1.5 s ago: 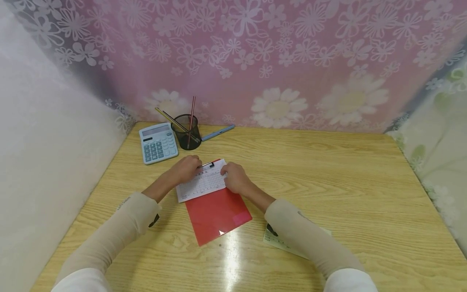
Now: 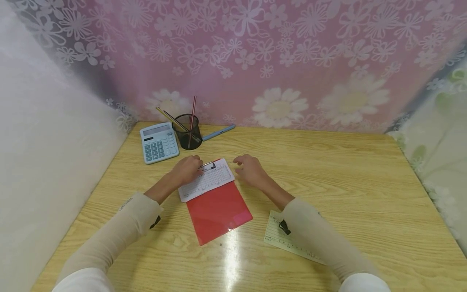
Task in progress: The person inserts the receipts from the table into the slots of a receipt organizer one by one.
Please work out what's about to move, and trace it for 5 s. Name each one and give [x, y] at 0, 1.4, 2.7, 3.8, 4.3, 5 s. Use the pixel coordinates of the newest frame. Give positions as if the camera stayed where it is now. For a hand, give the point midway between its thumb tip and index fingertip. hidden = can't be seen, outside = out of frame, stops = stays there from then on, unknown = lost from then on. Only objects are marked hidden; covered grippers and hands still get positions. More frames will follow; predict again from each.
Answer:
yellow paper receipt: [292, 242] [300, 238] [301, 211] [244, 181] [217, 186] [207, 185]
right hand: [239, 166] [326, 235] [325, 207] [263, 169] [238, 172] [230, 174]

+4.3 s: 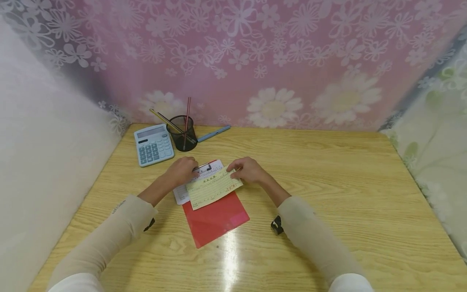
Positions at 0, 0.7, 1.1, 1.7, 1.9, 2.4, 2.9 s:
yellow paper receipt: [213, 187] [203, 187] [202, 186] [200, 185] stops
right hand: [234, 173] [225, 175] [225, 173] [224, 172] stops

